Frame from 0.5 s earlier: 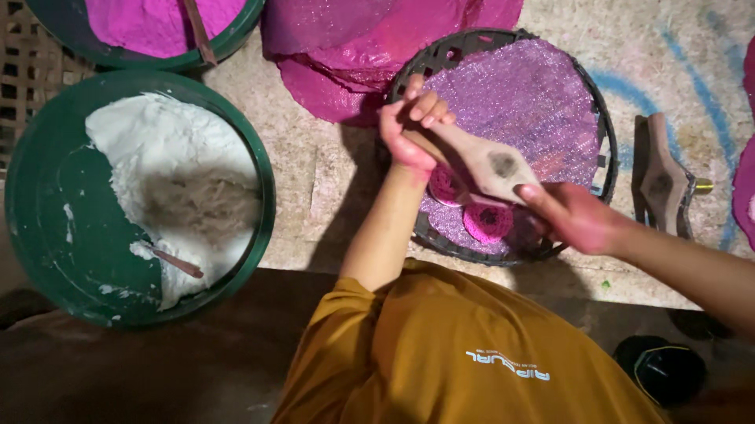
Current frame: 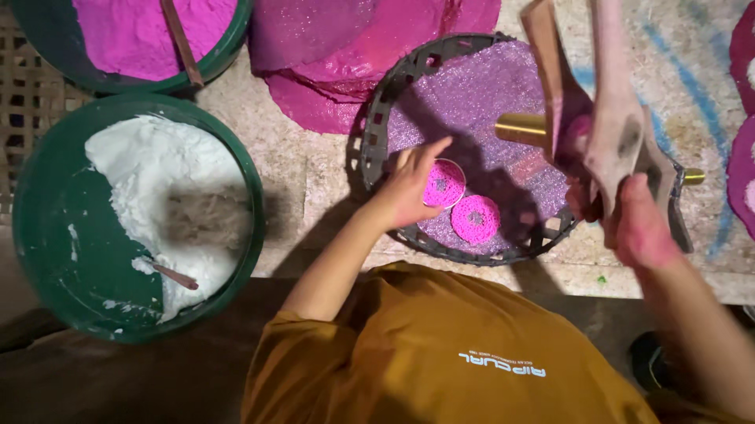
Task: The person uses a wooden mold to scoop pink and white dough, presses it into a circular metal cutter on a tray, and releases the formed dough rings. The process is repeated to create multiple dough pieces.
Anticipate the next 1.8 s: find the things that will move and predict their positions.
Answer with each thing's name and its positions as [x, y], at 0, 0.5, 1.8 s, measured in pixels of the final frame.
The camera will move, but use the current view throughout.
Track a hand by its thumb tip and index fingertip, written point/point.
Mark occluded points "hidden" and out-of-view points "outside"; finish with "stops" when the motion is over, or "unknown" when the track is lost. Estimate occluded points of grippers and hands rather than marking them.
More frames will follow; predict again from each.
wooden dough press with brass nozzle: [596, 135] [654, 156] [452, 107]
circular ring cutter: [441, 183] [431, 137] [423, 145]
left hand: [443, 206]/[444, 138] [439, 164]/[425, 90] [357, 64]/[372, 78]
right hand: [643, 179]/[582, 162] [700, 217]/[619, 193] [475, 123]/[497, 131]

